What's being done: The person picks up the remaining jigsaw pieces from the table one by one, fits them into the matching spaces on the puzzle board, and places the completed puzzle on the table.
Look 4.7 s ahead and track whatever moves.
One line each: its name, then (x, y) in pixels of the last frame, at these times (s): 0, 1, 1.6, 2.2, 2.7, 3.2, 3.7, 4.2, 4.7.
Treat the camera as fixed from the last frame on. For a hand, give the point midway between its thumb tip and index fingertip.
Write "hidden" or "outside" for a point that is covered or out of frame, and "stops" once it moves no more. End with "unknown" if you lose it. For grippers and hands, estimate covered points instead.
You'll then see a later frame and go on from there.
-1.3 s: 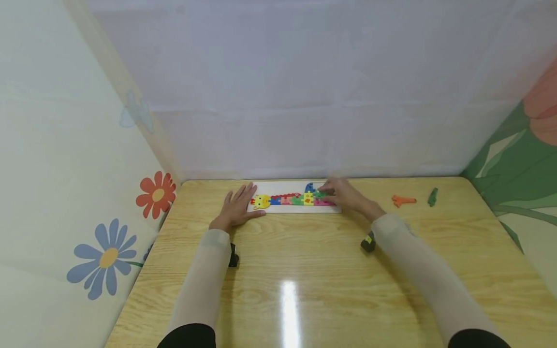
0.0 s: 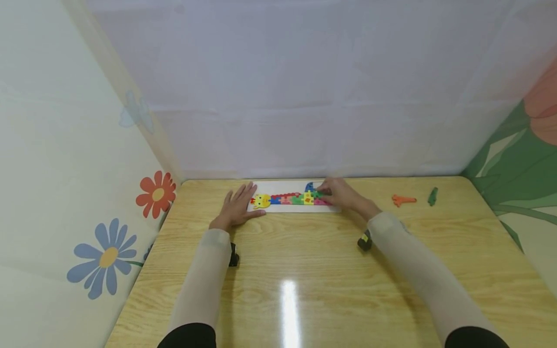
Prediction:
right hand: (309, 195) (310, 196) (310, 197) (316, 195) (324, 195) (332, 195) (341, 194) (351, 194) (362, 195)

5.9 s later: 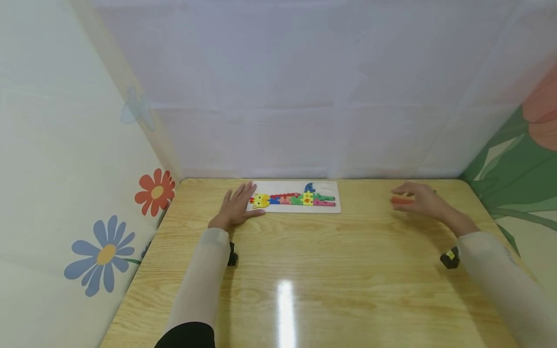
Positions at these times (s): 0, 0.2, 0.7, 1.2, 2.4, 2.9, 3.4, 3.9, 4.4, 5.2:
orange leg puzzle piece: (402, 201) (402, 201) (403, 202) (403, 202) (400, 202) (399, 202) (395, 201) (391, 202) (387, 201) (379, 199)
right hand: (384, 200) (387, 201) (390, 202) (389, 203) (387, 204) (385, 204) (383, 204) (379, 204) (374, 203) (367, 201)

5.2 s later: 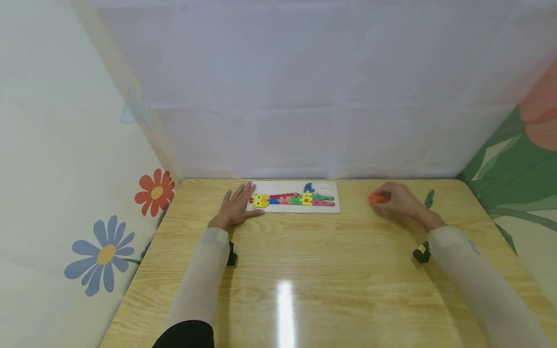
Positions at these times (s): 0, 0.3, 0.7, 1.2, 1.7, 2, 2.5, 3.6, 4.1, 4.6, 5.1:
orange leg puzzle piece: (378, 198) (374, 196) (366, 195) (359, 192) (350, 189) (346, 187) (338, 186) (329, 186) (324, 188) stops
right hand: (366, 201) (361, 200) (354, 198) (347, 195) (338, 192) (334, 191) (326, 191) (316, 189) (310, 192) stops

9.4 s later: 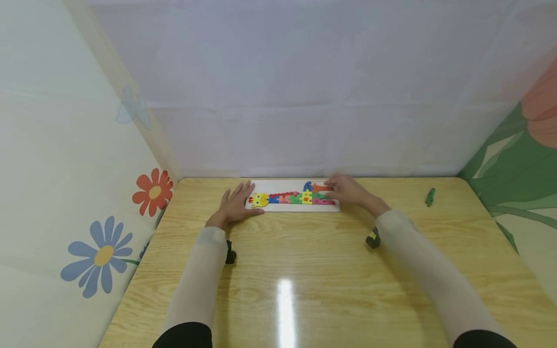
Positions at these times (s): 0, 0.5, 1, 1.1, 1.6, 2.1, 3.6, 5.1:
right hand: (315, 191) (324, 193) (336, 193) (339, 193) (352, 195) (369, 200) (413, 201) (414, 200)

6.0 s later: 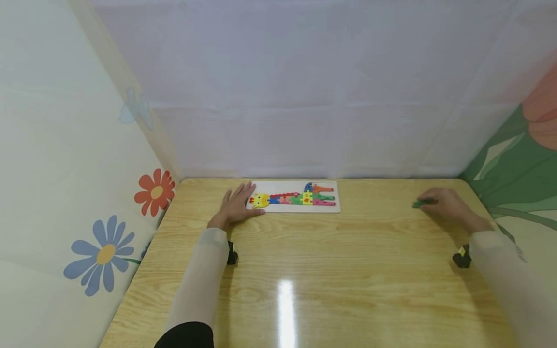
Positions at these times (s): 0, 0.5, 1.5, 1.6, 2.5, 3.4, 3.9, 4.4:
dark green tail puzzle piece: (420, 203) (419, 203) (414, 201) (413, 200) (397, 194) (383, 189) (375, 186) (367, 183)
right hand: (410, 204) (408, 206) (404, 204) (403, 203) (388, 198) (373, 193) (366, 190) (359, 186)

